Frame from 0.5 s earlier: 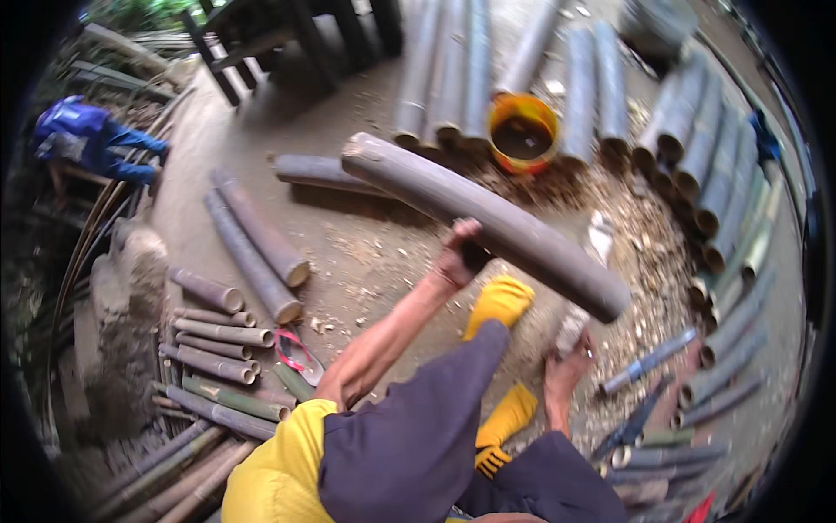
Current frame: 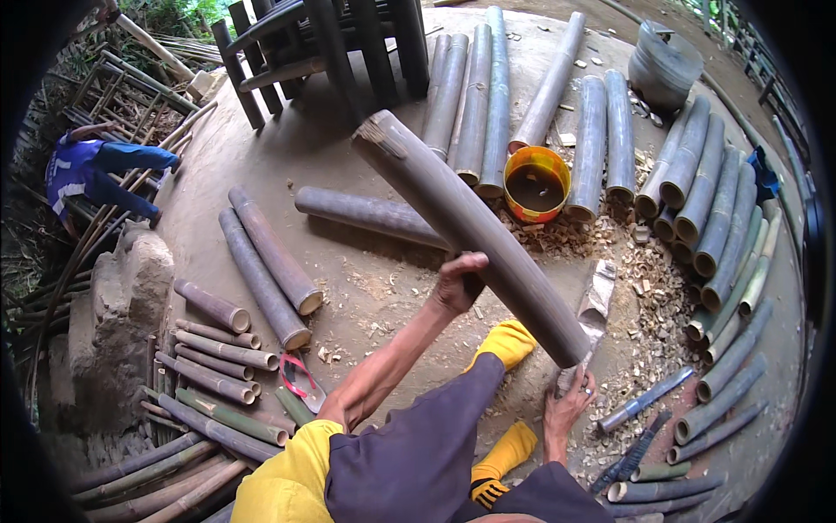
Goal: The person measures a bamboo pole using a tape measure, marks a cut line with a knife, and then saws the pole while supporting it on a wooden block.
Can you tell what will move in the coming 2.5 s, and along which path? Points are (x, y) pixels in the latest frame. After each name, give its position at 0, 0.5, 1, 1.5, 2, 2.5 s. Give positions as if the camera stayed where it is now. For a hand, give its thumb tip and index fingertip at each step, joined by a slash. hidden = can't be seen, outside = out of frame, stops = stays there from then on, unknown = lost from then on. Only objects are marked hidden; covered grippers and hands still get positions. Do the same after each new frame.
thick gray-brown bamboo pole: (473, 238) (382, 258) (372, 258) (372, 258) (372, 258) hidden
thick gray-brown bamboo pole: (379, 217) (379, 217) (379, 217) (411, 230) (559, 179) (534, 304)
left hand: (480, 258)/(497, 239) (361, 238)/(371, 236) (430, 243)/(436, 212) (446, 257)/(468, 219) (566, 224)/(586, 144) (384, 262)/(391, 250)
right hand: (555, 383)/(582, 366) (552, 386)/(586, 366) (553, 388)/(589, 367) (551, 385)/(588, 365) (548, 385)/(584, 366) (582, 371)/(615, 361)

